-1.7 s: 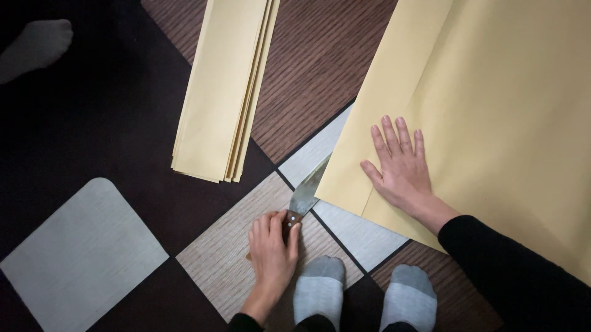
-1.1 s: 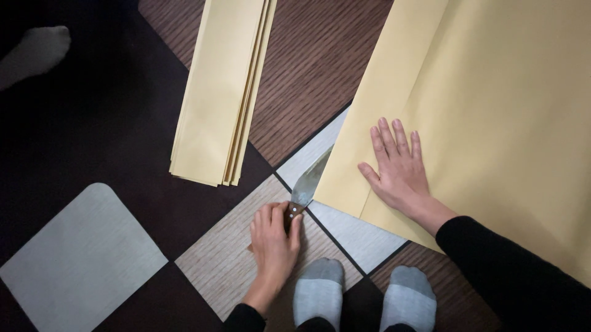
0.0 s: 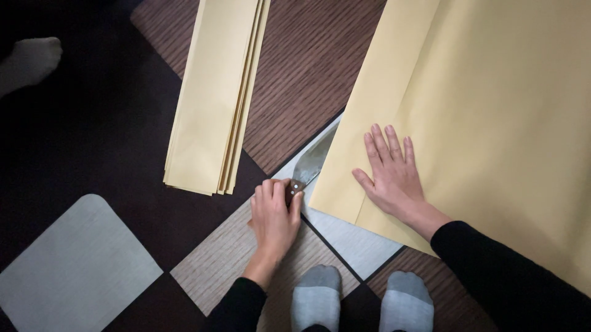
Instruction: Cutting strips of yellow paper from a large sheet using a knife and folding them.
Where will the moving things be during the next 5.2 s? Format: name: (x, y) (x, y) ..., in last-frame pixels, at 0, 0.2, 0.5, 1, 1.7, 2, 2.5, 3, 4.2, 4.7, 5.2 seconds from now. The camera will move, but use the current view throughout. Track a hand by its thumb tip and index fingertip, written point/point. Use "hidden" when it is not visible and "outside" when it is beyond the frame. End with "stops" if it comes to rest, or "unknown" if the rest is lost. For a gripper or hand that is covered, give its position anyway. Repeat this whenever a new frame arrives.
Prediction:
knife with wooden handle: (303, 175) (305, 168) (307, 165) (307, 165) (305, 160) (308, 163) (310, 157) (313, 144) (323, 113) (327, 98) (330, 84)
large yellow paper sheet: (480, 124) (484, 125) (490, 127) (487, 118) (474, 111) (474, 110) (474, 109) (477, 108) (485, 96) (486, 93) (489, 89)
left hand: (302, 194)/(291, 184) (305, 189)/(292, 177) (322, 195)/(318, 177) (343, 208)/(342, 187) (300, 180)/(288, 160) (303, 183)/(292, 165) (304, 179)/(294, 161) (307, 166)/(296, 148) (320, 133)/(309, 116) (322, 119)/(312, 103) (325, 107)/(316, 90)
right hand: (355, 171)/(367, 136) (355, 171)/(368, 135) (356, 170)/(369, 136) (365, 133)/(375, 102) (373, 79)/(384, 47) (373, 77)/(383, 47) (373, 75)/(384, 44) (374, 74)/(385, 43) (372, 74)/(389, 40) stops

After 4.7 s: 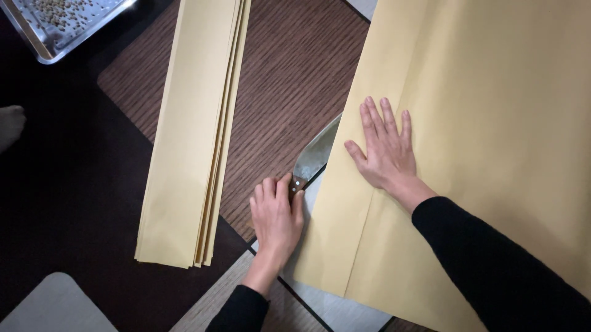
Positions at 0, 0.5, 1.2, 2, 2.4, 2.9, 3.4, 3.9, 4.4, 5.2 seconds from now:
knife with wooden handle: (306, 170) (308, 154) (315, 152) (320, 128) (323, 116) (326, 101) (330, 86) (332, 75) (332, 79) (335, 56)
large yellow paper sheet: (466, 164) (468, 159) (474, 152) (479, 141) (482, 138) (484, 136) (488, 130) (490, 124) (488, 116) (493, 103)
left hand: (302, 193)/(290, 177) (304, 179)/(294, 162) (311, 179)/(300, 162) (318, 156)/(306, 139) (320, 145)/(309, 128) (324, 128)/(311, 112) (325, 113)/(314, 97) (326, 104)/(315, 87) (327, 111)/(316, 93) (329, 89)/(318, 73)

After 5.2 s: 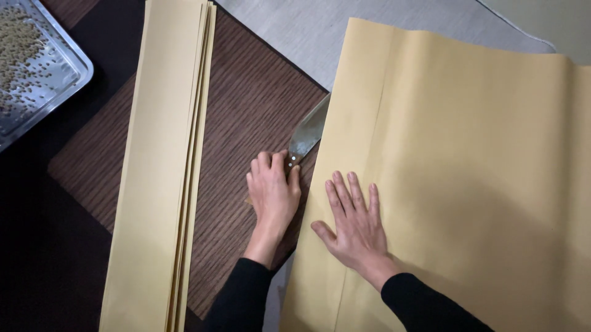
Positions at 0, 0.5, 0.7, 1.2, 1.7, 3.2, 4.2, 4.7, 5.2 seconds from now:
knife with wooden handle: (301, 143) (303, 123) (307, 127) (308, 113) (312, 93) (323, 50) (288, 291) outside outside
large yellow paper sheet: (451, 188) (449, 172) (452, 166) (452, 154) (453, 139) (457, 125) outside outside outside
yellow paper strip: hidden hidden hidden hidden hidden (336, 174) (336, 174) (336, 174) (327, 162)
left hand: (298, 171)/(287, 156) (296, 153)/(285, 140) (297, 160)/(287, 147) (298, 151)/(287, 137) (303, 134)/(291, 120) (310, 93)/(300, 84) (277, 241)/(261, 229) outside/(275, 303) outside
right hand: (313, 224)/(329, 183) (313, 223)/(329, 180) (314, 221)/(330, 179) (312, 223)/(330, 180) (312, 223)/(329, 181) (307, 227)/(329, 181) (326, 224)/(341, 189) (347, 253)/(356, 208) (349, 274)/(354, 239)

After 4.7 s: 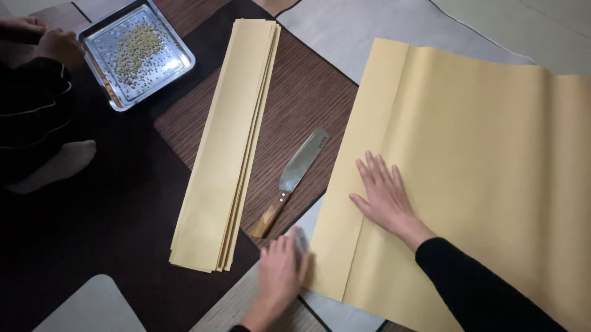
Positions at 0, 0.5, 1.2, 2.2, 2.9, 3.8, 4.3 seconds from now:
large yellow paper sheet: (462, 194) (387, 213) stops
yellow paper strip: (354, 166) (346, 156) (343, 142) (275, 178) (268, 177) (227, 144) (227, 150)
left hand: (309, 253)/(294, 227) (318, 269)/(310, 256) (281, 247)/(280, 230) (220, 311)/(219, 296) (212, 320)/(217, 304) (190, 252)/(191, 250) (187, 245)/(171, 238)
right hand: (353, 195)/(361, 159) (354, 211)/(359, 184) (358, 166)/(377, 160) (285, 185)/(283, 176) (278, 148)/(282, 120) (275, 202)/(278, 177) (325, 213)/(325, 189)

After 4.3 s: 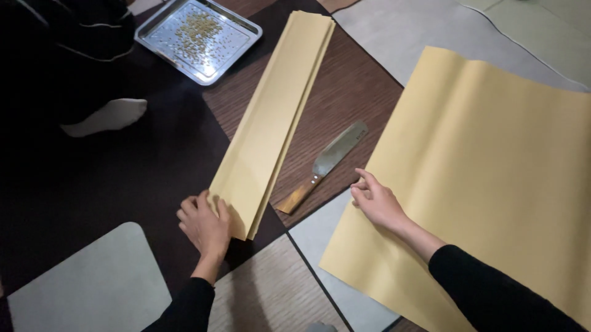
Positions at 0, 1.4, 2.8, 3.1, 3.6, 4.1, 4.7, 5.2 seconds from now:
large yellow paper sheet: (471, 198) (472, 199) (465, 231) (464, 233) (462, 236) stops
yellow paper strip: (274, 120) (270, 154) stops
left hand: (222, 201)/(208, 192) (341, 229)/(341, 197) (352, 254)/(364, 227) (349, 262)/(360, 233) (349, 263)/(360, 235) stops
right hand: (354, 194)/(356, 172) (366, 240)/(361, 213) (385, 233)/(391, 237) (386, 232)/(393, 236) (385, 234)/(394, 240) stops

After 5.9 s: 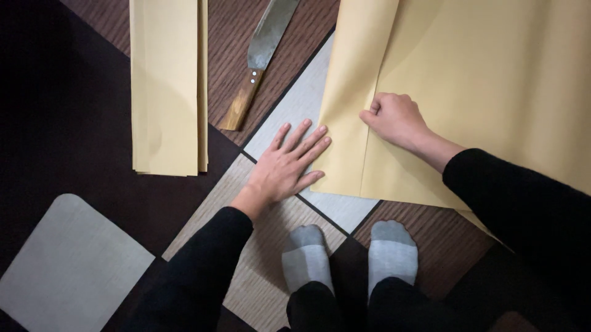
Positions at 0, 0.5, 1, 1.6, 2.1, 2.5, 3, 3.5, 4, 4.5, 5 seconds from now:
large yellow paper sheet: (458, 100) (457, 90) (446, 85) (441, 86) (442, 84) (443, 84) (446, 88) (446, 92) (446, 90) (452, 88) (455, 82)
left hand: (325, 175)/(331, 137) (321, 172)/(326, 136) (319, 172)/(321, 137) (317, 175)/(321, 138) (318, 176)/(322, 140) (317, 177)/(322, 141) (313, 164)/(320, 136) (301, 188)/(322, 168) (303, 217)/(312, 197) (314, 174)/(319, 144) (312, 182)/(318, 150)
right hand: (363, 118)/(374, 123) (360, 114)/(376, 118) (320, 146)/(308, 124) (321, 125)/(310, 105) (327, 99)/(314, 79) (325, 126)/(311, 105) (325, 128)/(308, 110) (329, 129)/(311, 111) (330, 132)/(309, 110) (328, 146)/(311, 119) (326, 113)/(313, 88)

